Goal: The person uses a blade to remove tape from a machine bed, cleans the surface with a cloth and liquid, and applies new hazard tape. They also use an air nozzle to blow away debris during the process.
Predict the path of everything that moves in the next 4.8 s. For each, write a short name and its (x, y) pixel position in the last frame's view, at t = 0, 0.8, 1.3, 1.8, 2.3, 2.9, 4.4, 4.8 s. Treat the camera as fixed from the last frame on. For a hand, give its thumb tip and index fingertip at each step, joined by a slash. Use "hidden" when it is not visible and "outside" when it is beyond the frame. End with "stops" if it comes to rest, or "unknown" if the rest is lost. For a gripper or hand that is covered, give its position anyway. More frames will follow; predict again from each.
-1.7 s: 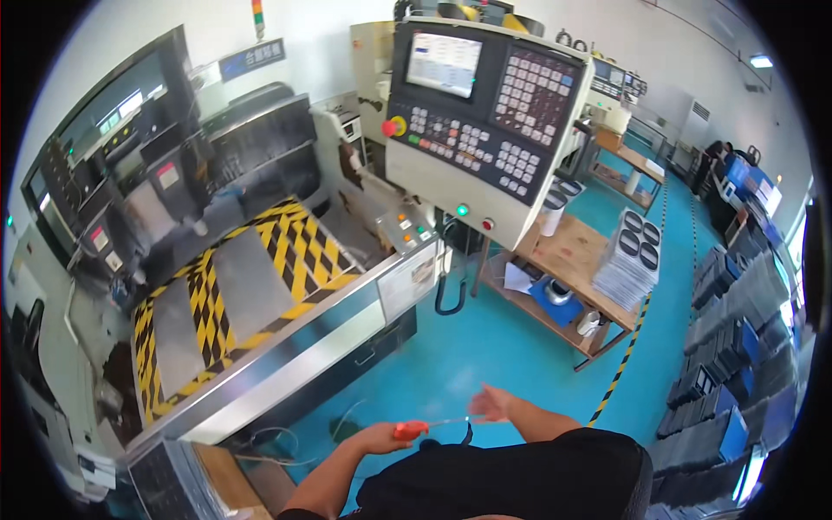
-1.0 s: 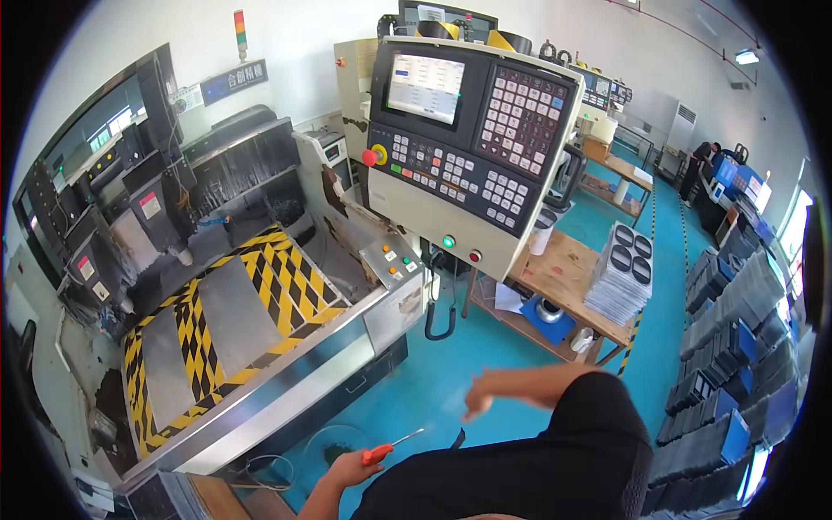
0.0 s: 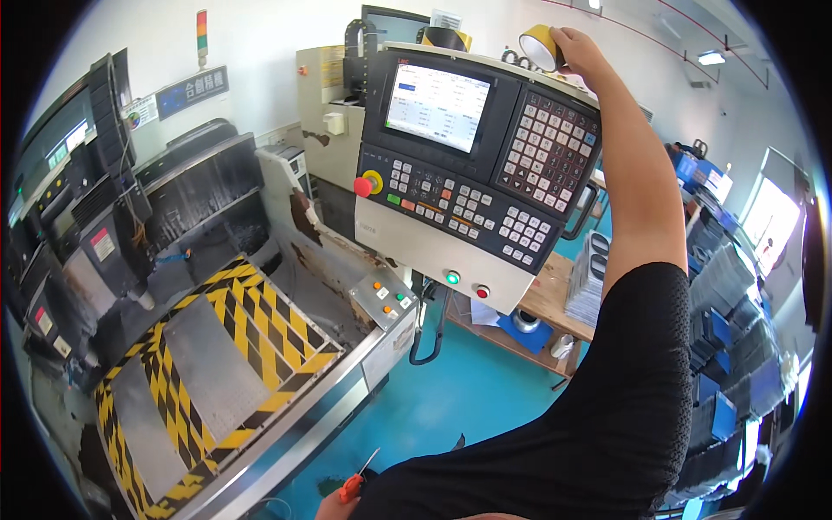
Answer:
orange air blow gun: (351, 487) (353, 451) (351, 442) (347, 448) (352, 447) (350, 465) (286, 379) (286, 379)
roll of yellow and black hazard tape: (541, 48) (536, 62) (536, 62) (489, 48) (506, 274) (493, 414) (211, 371) (211, 374)
small metal blade: hidden hidden hidden (460, 24) hidden hidden (203, 395) (179, 355)
left hand: (361, 497)/(356, 482) (346, 457)/(347, 442) (348, 439)/(347, 428) (350, 450)/(346, 444) (353, 462)/(354, 456) (350, 479)/(351, 470) (180, 504)/(190, 496) (177, 464)/(183, 456)
right hand: (552, 28)/(546, 39) outside (525, 36)/(533, 38) (471, 30)/(483, 28) unknown

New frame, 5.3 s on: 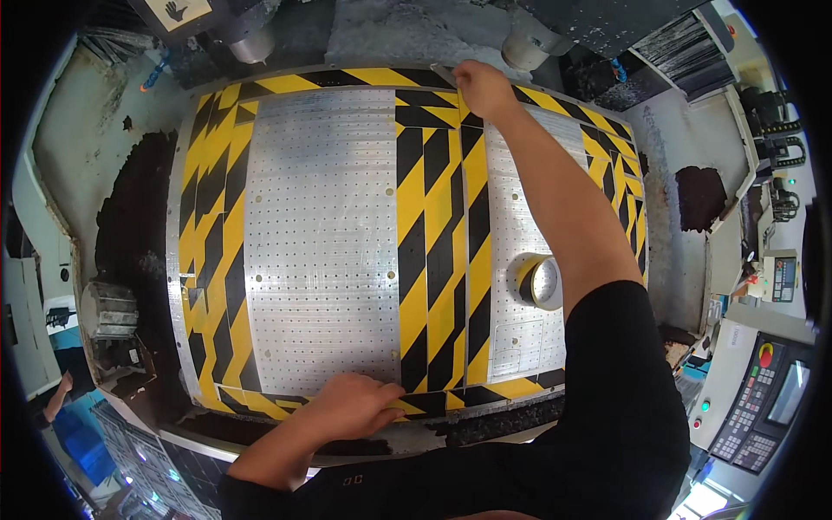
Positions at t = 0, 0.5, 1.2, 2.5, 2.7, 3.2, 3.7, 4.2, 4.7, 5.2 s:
orange air blow gun: (640, 422) (640, 422) (640, 422) (640, 422) (640, 422) (640, 422) (640, 422) (528, 281) (406, 162) (479, 213)
small metal blade: (443, 73) (436, 83) (435, 90) (520, 119) (522, 120) (532, 170) (531, 177) stops
short piece of hazard tape: (426, 108) (426, 108) (426, 108) (419, 118) (397, 122) (134, 221) (133, 224) hidden hidden hidden
left hand: (399, 413)/(397, 394) (395, 414)/(394, 397) (394, 415)/(391, 398) (389, 126)/(393, 124) (359, 136)/(359, 132) (114, 218)/(116, 220) (111, 222)/(100, 204) (316, 276)/(300, 219) (358, 268)/(326, 209) (378, 263)/(349, 209)
right hand: (459, 78)/(456, 73) (457, 84)/(452, 79) (444, 101)/(453, 102) (518, 133)/(520, 136) (519, 134)/(520, 138) (536, 182)/(542, 166) (626, 420)/(620, 424) (516, 308)/(528, 296) (397, 185)/(412, 192) (471, 227)/(477, 230)

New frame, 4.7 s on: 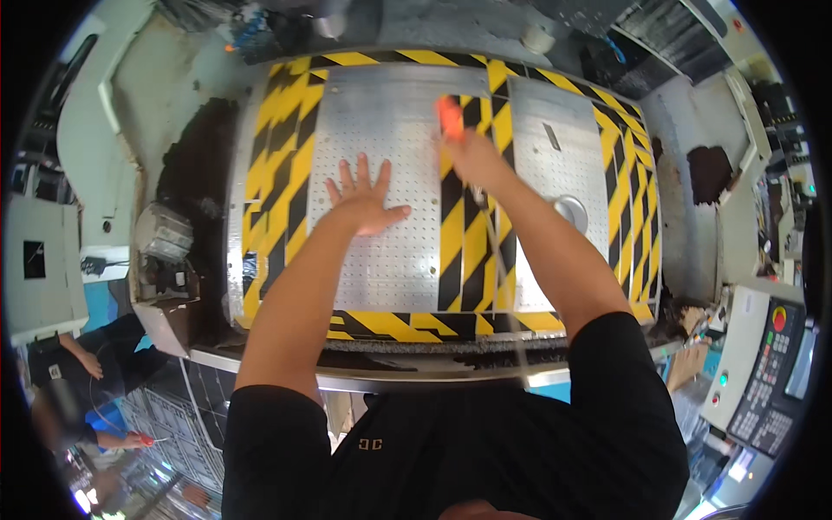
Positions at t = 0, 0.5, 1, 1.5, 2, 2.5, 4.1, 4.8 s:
orange air blow gun: (451, 120) (509, 158) (566, 358) (619, 368) (619, 368) (619, 368) hidden hidden
left hand: (408, 205)/(383, 158) (425, 203)/(402, 160) (391, 343)/(398, 302) (427, 399)/(434, 397) (468, 469)/(471, 463) (538, 470)/(537, 464) (709, 392)/(707, 390) (731, 374)/(729, 372)
right hand: (444, 139)/(455, 149) (503, 175)/(508, 180) (548, 371)/(560, 348) (542, 427)/(543, 426) (541, 462)/(538, 465) (586, 493)/(582, 487) (701, 437)/(699, 437) (735, 407)/(733, 407)

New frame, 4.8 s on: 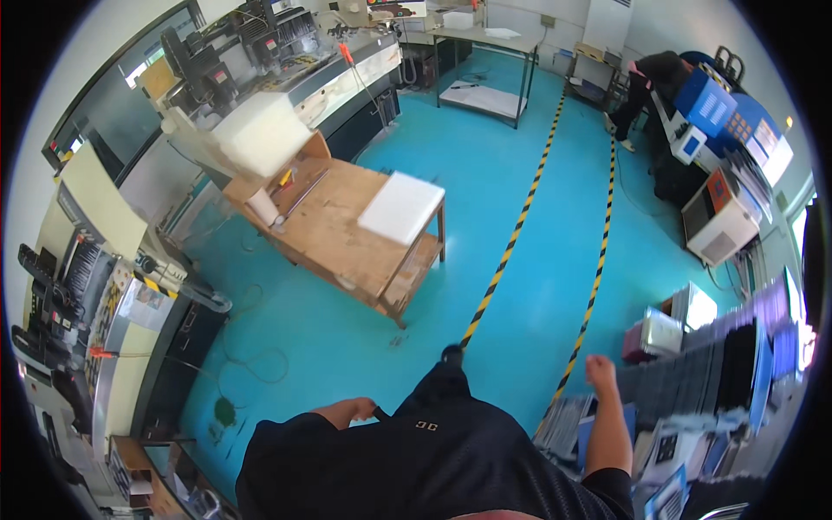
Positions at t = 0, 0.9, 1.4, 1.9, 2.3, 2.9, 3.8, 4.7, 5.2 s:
left hand: (383, 414)/(382, 412) (525, 152)/(523, 154) (551, 98)/(549, 101) (571, 80)/(569, 85) (563, 66)/(560, 70) (555, 55)/(556, 58) (516, 40)/(516, 42) (528, 38)/(525, 39) (528, 38)/(523, 36)
right hand: (592, 366)/(591, 369) (608, 170)/(610, 176) (605, 172)/(602, 173) (618, 99)/(618, 103) (613, 89)/(614, 93) (591, 61)/(592, 62) (539, 22)/(539, 23) outside outside

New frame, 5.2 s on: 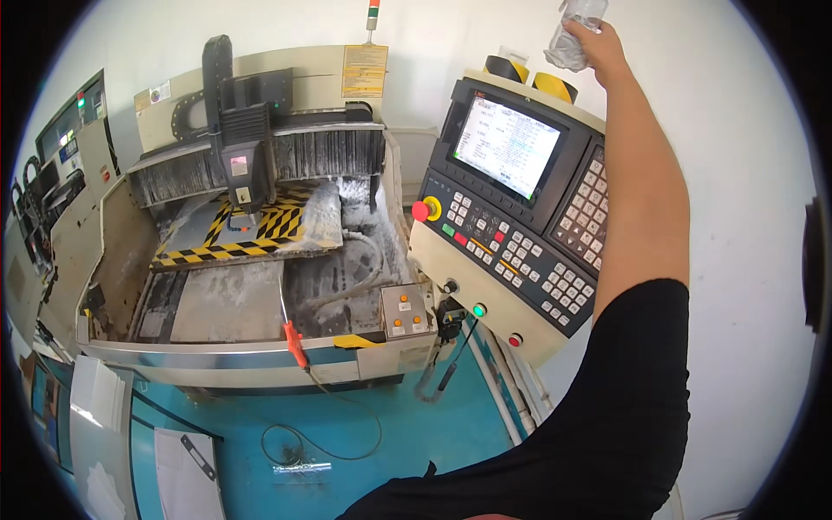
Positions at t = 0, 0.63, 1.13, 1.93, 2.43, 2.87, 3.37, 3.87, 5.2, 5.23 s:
clear plastic bottle with white cap: (581, 18) (274, 392) outside hidden hidden hidden hidden hidden hidden hidden
crumpled white cloth: (564, 55) (326, 421) outside hidden hidden hidden hidden hidden hidden hidden
right hand: (567, 23)/(584, 24) (288, 413)/(267, 380) outside unknown

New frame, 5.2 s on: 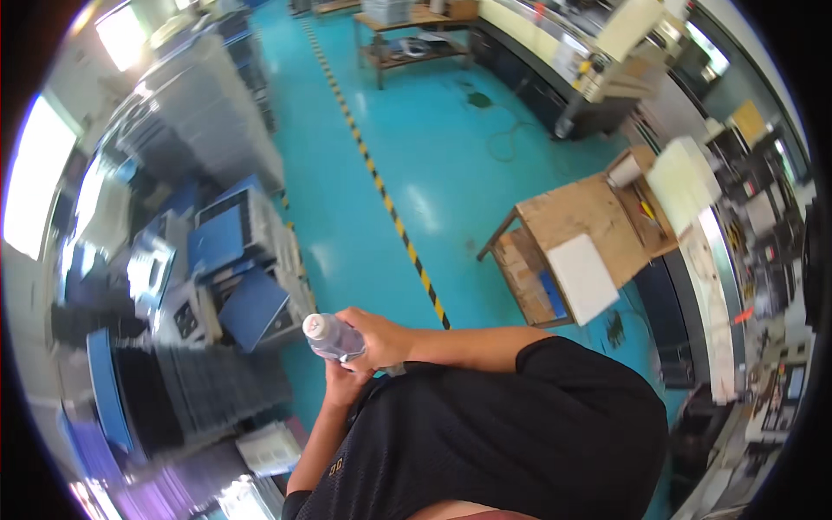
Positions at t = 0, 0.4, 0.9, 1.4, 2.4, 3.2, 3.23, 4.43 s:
clear plastic bottle with white cap: (333, 338) (333, 217) (336, 117) (333, 50) (315, 1) outside outside outside
crumpled white cloth: hidden hidden (348, 136) (344, 51) outside outside outside outside
left hand: (381, 369)/(351, 335) (356, 238)/(347, 217) (344, 132)/(343, 119) (346, 54)/(338, 53) outside/(318, 3) outside outside outside
right hand: (351, 367)/(336, 325) (340, 234)/(341, 200) (419, 185)/(430, 184) (344, 42)/(347, 45) outside outside outside outside

